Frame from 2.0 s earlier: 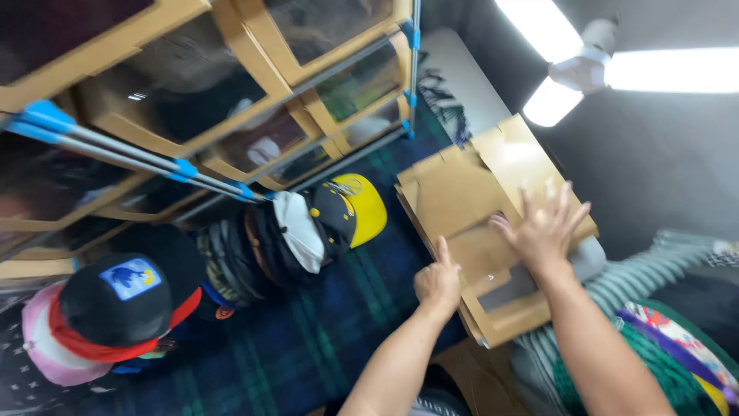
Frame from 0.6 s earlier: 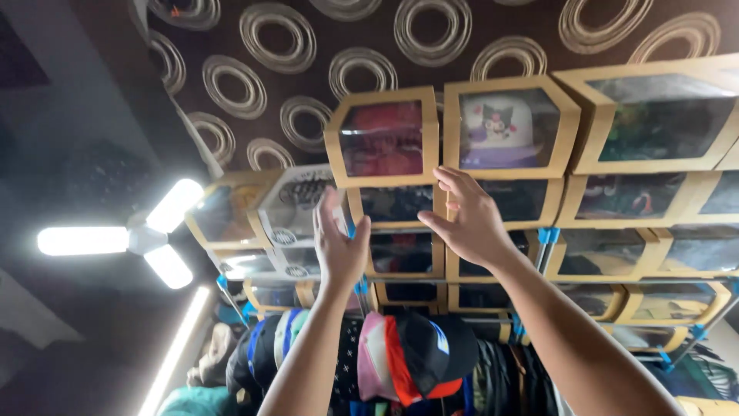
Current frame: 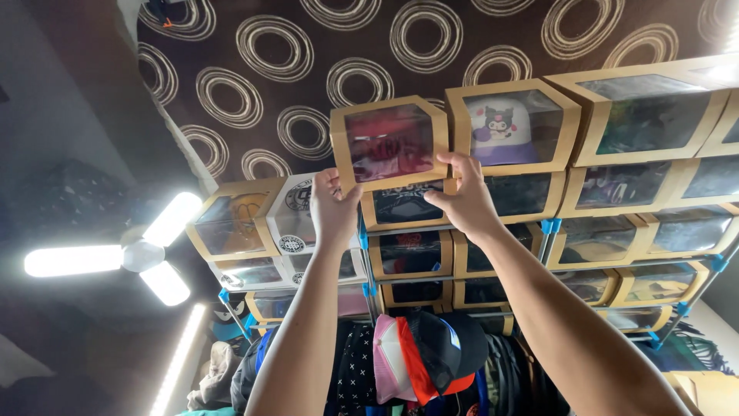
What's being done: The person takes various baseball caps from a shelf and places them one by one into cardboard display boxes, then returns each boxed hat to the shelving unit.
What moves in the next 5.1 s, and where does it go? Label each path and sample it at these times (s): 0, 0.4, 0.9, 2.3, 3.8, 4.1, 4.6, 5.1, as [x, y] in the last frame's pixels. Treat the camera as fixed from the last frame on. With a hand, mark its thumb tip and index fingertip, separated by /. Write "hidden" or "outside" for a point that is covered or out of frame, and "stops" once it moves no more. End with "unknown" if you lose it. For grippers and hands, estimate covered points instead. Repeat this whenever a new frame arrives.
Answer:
cardboard display box with window: [389, 143] [446, 270] outside outside outside outside outside outside
red baseball cap with lettering: [389, 143] [443, 272] outside outside outside outside [455, 344] [460, 347]
left hand: [359, 187]/[335, 173] [404, 358]/[344, 307] outside outside outside outside outside outside
right hand: [426, 196]/[441, 158] [516, 318]/[555, 271] outside outside outside outside [474, 362]/[482, 326] outside

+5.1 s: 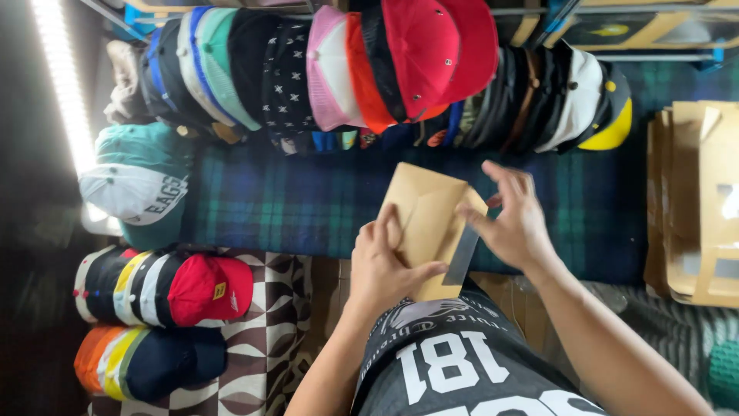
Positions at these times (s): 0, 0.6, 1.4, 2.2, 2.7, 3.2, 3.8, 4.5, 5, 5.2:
cardboard display box with window: [430, 229] [504, 239] [506, 236] [490, 238] [504, 235] [484, 220] [466, 244] [510, 202] [548, 184] [594, 184]
left hand: [446, 272]/[388, 201] [477, 243]/[463, 177] [469, 225]/[483, 192] [461, 208]/[459, 198] [457, 209]/[456, 219] [470, 283]/[443, 246] [419, 205]/[400, 197] [415, 199]/[407, 173] [446, 191]/[438, 175] [475, 183]/[472, 169]
right hand: [461, 208]/[487, 165] [492, 242]/[523, 208] [513, 243]/[519, 193] [465, 251]/[498, 218] [548, 255]/[510, 233] [537, 212]/[535, 202] [558, 222]/[570, 180] [569, 209]/[580, 201] [585, 238]/[590, 231] [620, 240]/[631, 230]

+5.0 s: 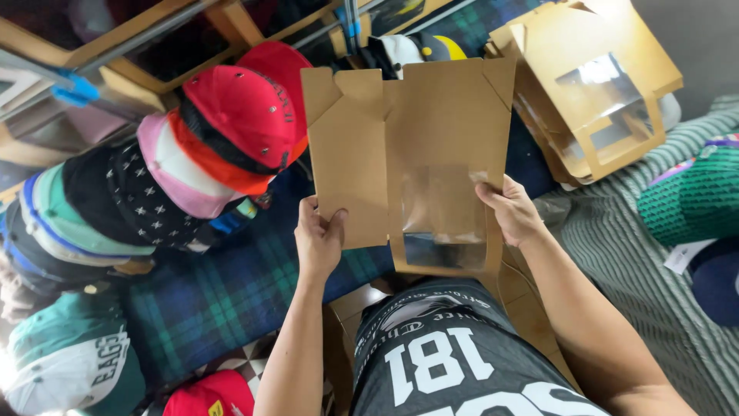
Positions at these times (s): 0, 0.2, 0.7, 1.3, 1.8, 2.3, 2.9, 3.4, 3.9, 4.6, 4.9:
cardboard display box with window: [410, 164] [419, 156] [575, 101] [587, 85] [576, 88] [580, 80] stops
cardboard display box with window: hidden hidden hidden hidden hidden outside outside hidden [381, 149] [397, 193] [396, 188]
purple and white cartoon cap: hidden hidden hidden hidden hidden outside outside hidden [378, 166] [399, 192] [398, 191]
left hand: [343, 213]/[328, 203] [360, 193]/[350, 183] [522, 120]/[511, 108] [537, 167]/[526, 149] [479, 199]/[465, 186] [401, 147]/[388, 130] unknown
right hand: [476, 184]/[477, 177] [501, 171]/[504, 158] [734, 67]/outside [588, 86]/[585, 48] [530, 106]/[545, 70] [517, 23]/outside unknown

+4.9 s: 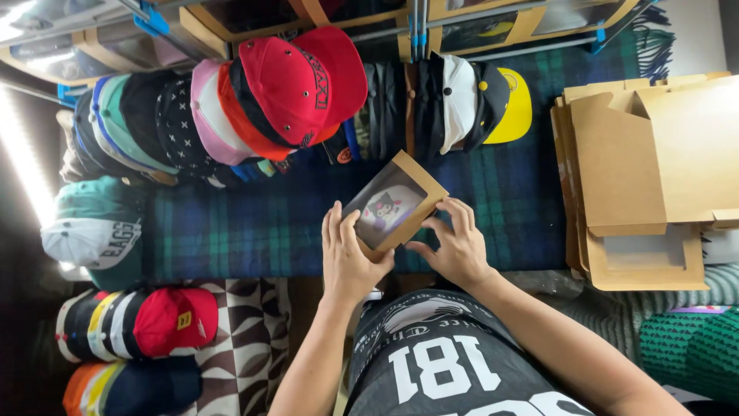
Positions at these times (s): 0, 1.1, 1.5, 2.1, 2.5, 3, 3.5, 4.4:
cardboard display box with window: [393, 206] [397, 214] [443, 254] [342, 241] [344, 264] [333, 266] [345, 251] [414, 205]
purple and white cartoon cap: [389, 210] [406, 225] [418, 247] [498, 142] [325, 78] [318, 90] [311, 82] [311, 82]
left hand: [390, 253]/[357, 212] [395, 216]/[394, 171] [372, 235]/[351, 209] [275, 270]/[295, 260] [284, 288]/[303, 272] [278, 289]/[292, 273] [311, 271]/[279, 246] [378, 210]/[356, 167]
right hand: [405, 242]/[426, 223] [431, 225]/[442, 225] [437, 238]/[436, 234] [548, 158]/[550, 141] [365, 66]/[372, 61] [348, 87]/[368, 85] [346, 122]/[358, 105] [397, 198]/[424, 148]

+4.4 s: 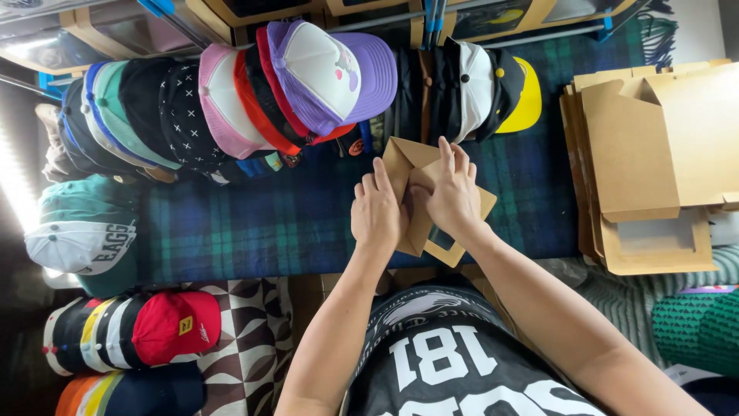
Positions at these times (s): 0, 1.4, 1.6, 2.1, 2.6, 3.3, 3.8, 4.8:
cardboard display box with window: [430, 199] [405, 197] [385, 208] [381, 214] [446, 182] [707, 127] [691, 144] [671, 148]
left hand: [397, 204]/[374, 160] [371, 243]/[358, 238] [324, 229]/[316, 233] [319, 194]/[280, 184] [369, 171]/[357, 158] [563, 155]/[543, 150] [491, 229]/[479, 209] [406, 261]/[395, 229]
right hand: [417, 192]/[444, 140] [455, 194]/[430, 174] [462, 172]/[434, 149] [441, 190]/[441, 184] [512, 206]/[514, 189] outside [650, 167]/[667, 131] [493, 227]/[499, 189]

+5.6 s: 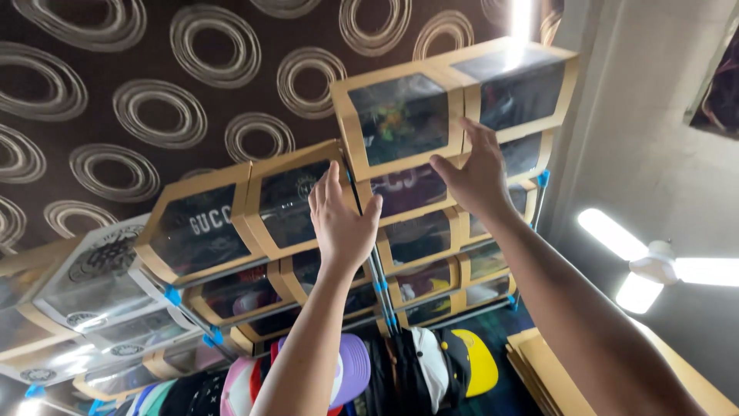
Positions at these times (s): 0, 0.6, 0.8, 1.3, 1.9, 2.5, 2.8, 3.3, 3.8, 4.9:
cardboard display box with window: [398, 119] [394, 128] [403, 156] outside outside outside outside outside outside outside
black cap with green graphic: [398, 121] [392, 132] [395, 160] outside outside outside outside outside outside outside
left hand: [377, 200]/[334, 164] [342, 158]/[341, 158] [348, 195]/[332, 183] outside outside outside outside outside outside outside
right hand: [434, 162]/[464, 120] [437, 157]/[459, 128] [462, 181]/[477, 139] outside/[491, 397] outside outside outside outside outside outside

